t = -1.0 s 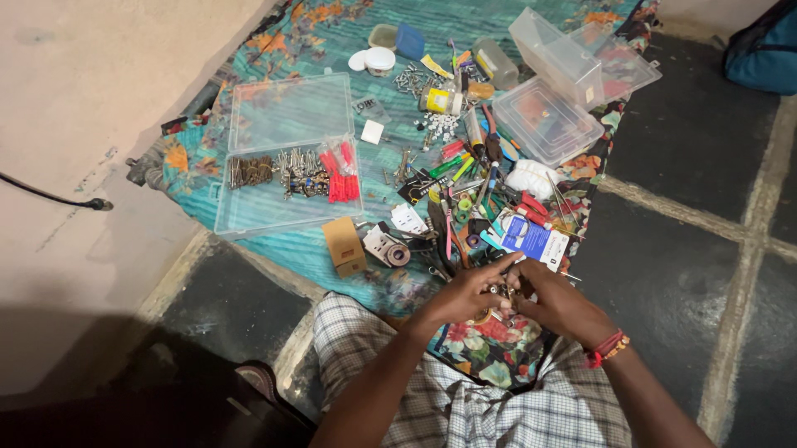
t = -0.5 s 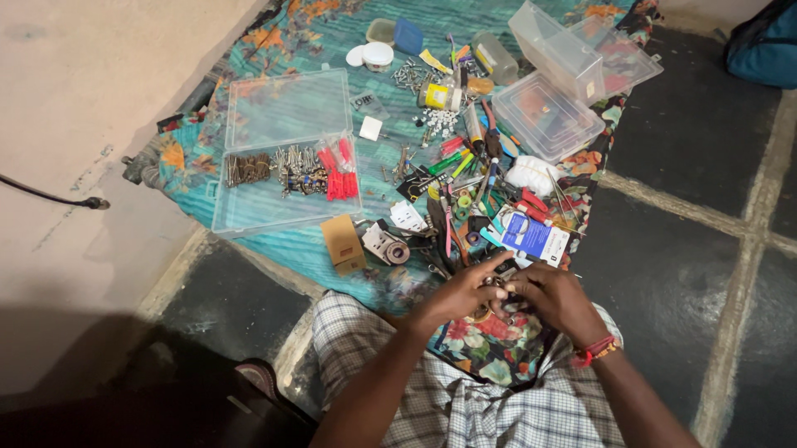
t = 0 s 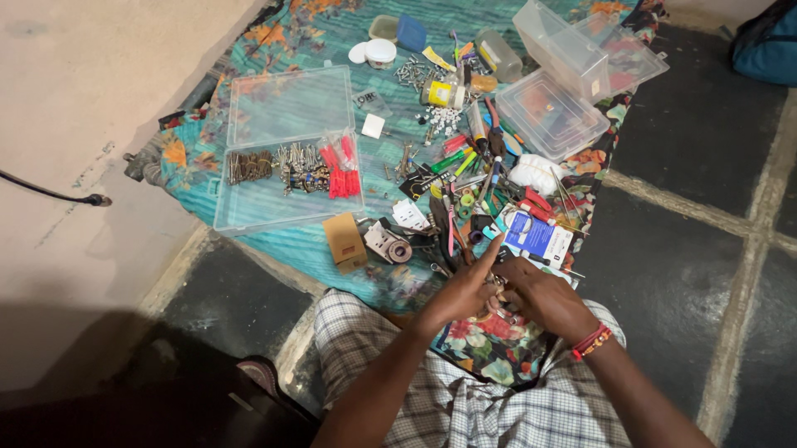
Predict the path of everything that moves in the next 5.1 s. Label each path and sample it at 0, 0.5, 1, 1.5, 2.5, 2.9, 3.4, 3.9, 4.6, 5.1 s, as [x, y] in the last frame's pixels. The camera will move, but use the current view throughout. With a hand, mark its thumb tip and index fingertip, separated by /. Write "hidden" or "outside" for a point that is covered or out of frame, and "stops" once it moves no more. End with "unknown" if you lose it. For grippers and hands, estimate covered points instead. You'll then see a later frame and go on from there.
bunch of small metal fittings: [497, 285] [498, 286] [499, 285] [514, 284] [502, 266] stops
left hand: [495, 289]/[498, 232] [497, 295]/[502, 230] [501, 291]/[508, 228] [513, 294]/[534, 235] [517, 273]/[511, 244] [512, 272]/[512, 246] [494, 266]/[501, 240] [492, 269]/[499, 235] [497, 273]/[501, 234] [499, 268]/[504, 238]
right hand: [503, 294]/[491, 268] [497, 292]/[492, 271] [504, 296]/[501, 267] [523, 286]/[527, 265] [560, 271]/[541, 274] [552, 263]/[524, 260] [518, 271]/[514, 250] [500, 275]/[506, 254] [503, 275]/[512, 255] [508, 276]/[505, 257]

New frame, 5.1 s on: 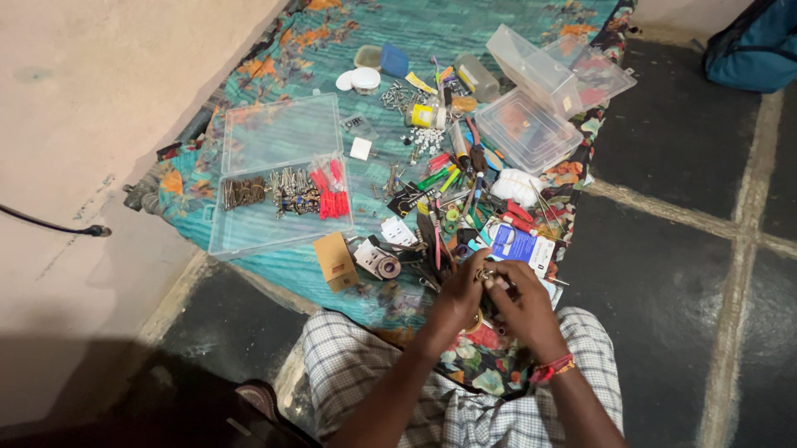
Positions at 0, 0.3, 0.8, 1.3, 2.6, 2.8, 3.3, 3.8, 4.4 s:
left hand: [484, 279]/[486, 249] [489, 286]/[490, 252] [490, 296]/[493, 253] [491, 294]/[496, 263] [483, 284]/[485, 256] [487, 289]/[486, 257] [481, 292]/[492, 259] [482, 287]/[489, 260] [473, 273]/[477, 252]
right hand: [491, 286]/[487, 267] [497, 278]/[493, 267] [494, 280]/[499, 275] [498, 276]/[499, 274] [489, 278]/[493, 270] [489, 276]/[494, 269] [491, 285]/[500, 276] [489, 283]/[499, 278] [499, 272]/[493, 262]

